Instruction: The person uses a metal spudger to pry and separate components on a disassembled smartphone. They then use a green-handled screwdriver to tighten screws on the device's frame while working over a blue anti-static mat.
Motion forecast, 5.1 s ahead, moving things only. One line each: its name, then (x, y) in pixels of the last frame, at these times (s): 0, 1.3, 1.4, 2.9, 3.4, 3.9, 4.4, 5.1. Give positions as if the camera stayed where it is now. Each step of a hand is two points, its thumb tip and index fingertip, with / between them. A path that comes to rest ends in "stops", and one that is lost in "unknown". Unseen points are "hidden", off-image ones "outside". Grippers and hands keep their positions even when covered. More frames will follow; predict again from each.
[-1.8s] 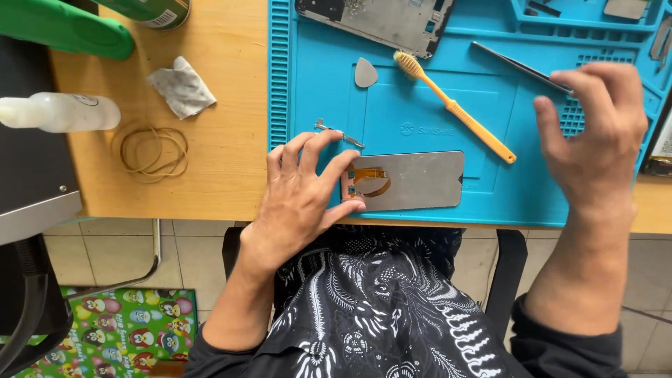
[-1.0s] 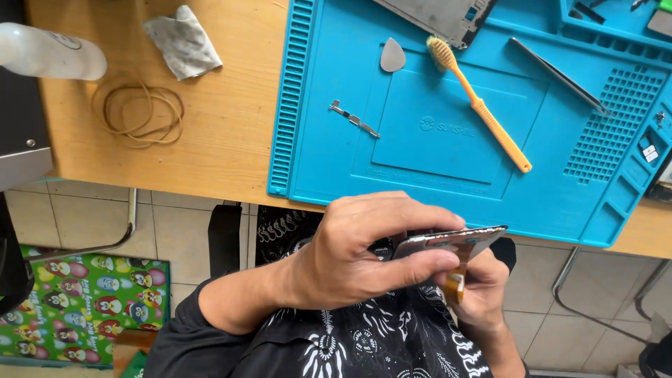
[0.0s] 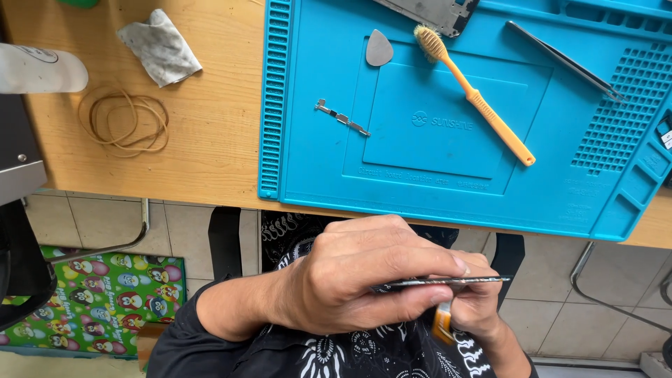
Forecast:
phone screen panel with orange flex cable: (441, 282) (438, 289) (440, 294) (438, 302) (438, 303) (436, 298) (436, 285) (441, 293)
metal tweezers: (563, 60) outside hidden (493, 331) (486, 331) (568, 375) (575, 329) (575, 343)
left hand: (447, 293)/(461, 266) (443, 297)/(468, 280) (447, 306)/(473, 289) (452, 314)/(477, 293) (451, 314)/(474, 291) (445, 303)/(471, 283) (449, 291)/(469, 270) (454, 300)/(475, 279)
right hand: (429, 291)/(437, 285) outside/(663, 140) (658, 310)/(608, 277) (481, 358)/(494, 341) (483, 359)/(485, 340) (488, 343)/(486, 326) (506, 309)/(486, 291) (508, 325)/(492, 305)

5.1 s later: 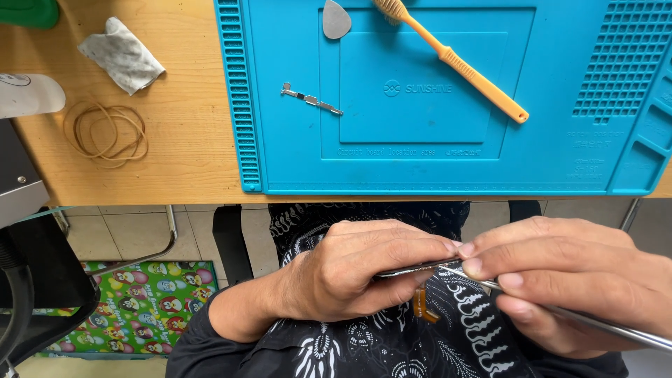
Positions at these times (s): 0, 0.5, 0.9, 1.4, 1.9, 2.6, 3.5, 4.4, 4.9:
phone screen panel with orange flex cable: (418, 269) (413, 267) (412, 271) (410, 265) (409, 272) (408, 276) (401, 265) (401, 268) (349, 252)
metal tweezers: (556, 310) (556, 318) (552, 312) (553, 308) (548, 312) (540, 325) (565, 299) (571, 314) (462, 116)
left hand: (433, 275)/(452, 251) (431, 275)/(450, 249) (432, 277)/(449, 251) (426, 271)/(444, 247) (428, 279)/(448, 254) (430, 283)/(449, 260) (400, 263)/(424, 245) (400, 265)/(424, 247) (346, 244)/(357, 226)
right hand: (500, 297)/(482, 277) (491, 298)/(477, 276) (486, 290)/(471, 269) (488, 290)/(477, 273) (490, 299)/(482, 289) (474, 311)/(469, 293) (585, 338)/(512, 273) (534, 309)/(494, 263) (467, 132)/(486, 134)

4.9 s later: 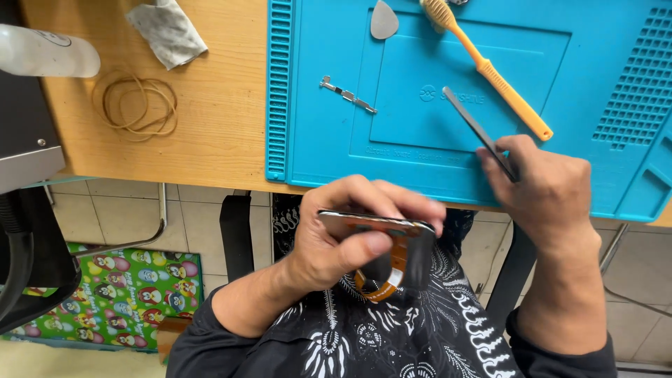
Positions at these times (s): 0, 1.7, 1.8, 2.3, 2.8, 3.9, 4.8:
phone screen panel with orange flex cable: (386, 244) (155, 295) (165, 284) (333, 203) (339, 201) (312, 220) (311, 220)
metal tweezers: (481, 134) (426, 140) stops
green-handled electric screwdriver: hidden hidden outside (458, 219) (457, 221) (478, 217) (476, 217)
left hand: (386, 235)/(396, 220) (124, 288)/(157, 225) (138, 271)/(174, 209) (330, 177)/(358, 136) (337, 172)/(363, 136) (318, 187)/(355, 166) (320, 187)/(356, 171)

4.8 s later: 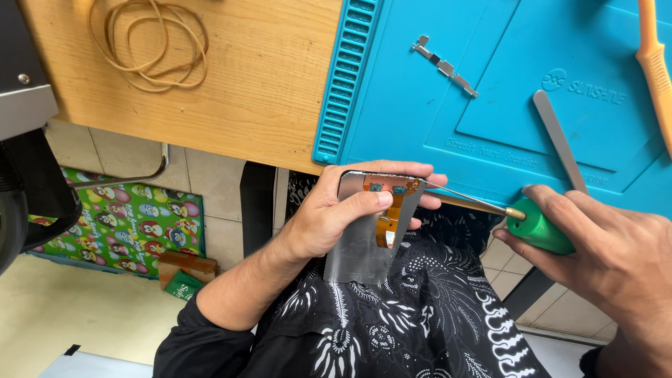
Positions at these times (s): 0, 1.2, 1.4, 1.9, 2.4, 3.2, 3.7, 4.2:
phone screen panel with orange flex cable: (371, 227) (395, 241) (394, 245) (396, 255) (403, 264) (408, 269) (413, 271) (402, 266)
green-handled electric screwdriver: (540, 226) (569, 259) (569, 261) (559, 266) (551, 271) (545, 276) (544, 275) (601, 270)
left hand: (392, 192)/(431, 170) (408, 242)/(448, 219) (407, 244)/(449, 225) (409, 254)/(449, 237) (411, 264)/(453, 246) (417, 268)/(460, 250) (424, 270)/(465, 252) (411, 262)/(464, 226)
right hand: (500, 230)/(533, 201) (532, 269)/(558, 220) (532, 272)/(559, 226) (522, 276)/(547, 232) (516, 281)/(539, 232) (512, 285)/(531, 232) (509, 283)/(531, 234) (545, 282)/(588, 219)

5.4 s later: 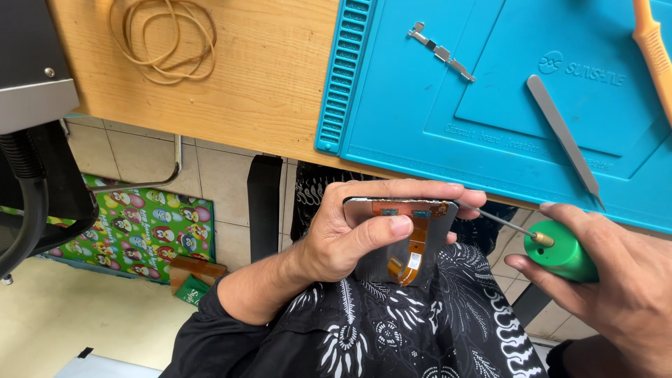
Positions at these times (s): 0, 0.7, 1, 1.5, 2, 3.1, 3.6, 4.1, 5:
phone screen panel with orange flex cable: (399, 237) (391, 217) (389, 212) (385, 207) (380, 213) (380, 218) (382, 221) (384, 223) (400, 220)
green-handled electric screwdriver: (562, 250) (506, 243) (495, 244) (509, 244) (492, 247) (487, 240) (482, 239) (483, 239) (615, 228)
left hand: (406, 220)/(459, 190) (366, 209)/(390, 159) (361, 209)/(378, 159) (357, 206)/(375, 156) (337, 216)/(336, 168) (349, 222)/(357, 172) (350, 225)/(360, 176) (356, 227)/(366, 180) (390, 182)/(420, 127)
right hand: (511, 260)/(548, 213) (470, 267)/(493, 209) (459, 263)/(481, 209) (474, 266)/(499, 210) (456, 268)/(482, 215) (446, 258)/(478, 205) (442, 258)/(472, 205) (442, 258)/(473, 204) (551, 244)/(609, 176)

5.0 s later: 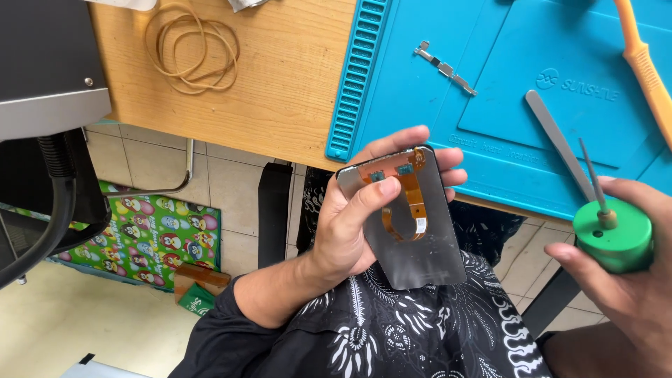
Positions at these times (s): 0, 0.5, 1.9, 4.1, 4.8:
phone screen panel with orange flex cable: (404, 218) (381, 177) (383, 127) (424, 106) (425, 107)
green-handled electric screwdriver: (614, 235) (573, 225) (460, 31) outside outside
left hand: (395, 182)/(424, 132) (315, 133)/(327, 87) (348, 150)/(321, 75) (373, 96)/(384, 71) (373, 98)/(388, 76)
right hand: (552, 250)/(608, 185) (537, 243)/(558, 190) unknown

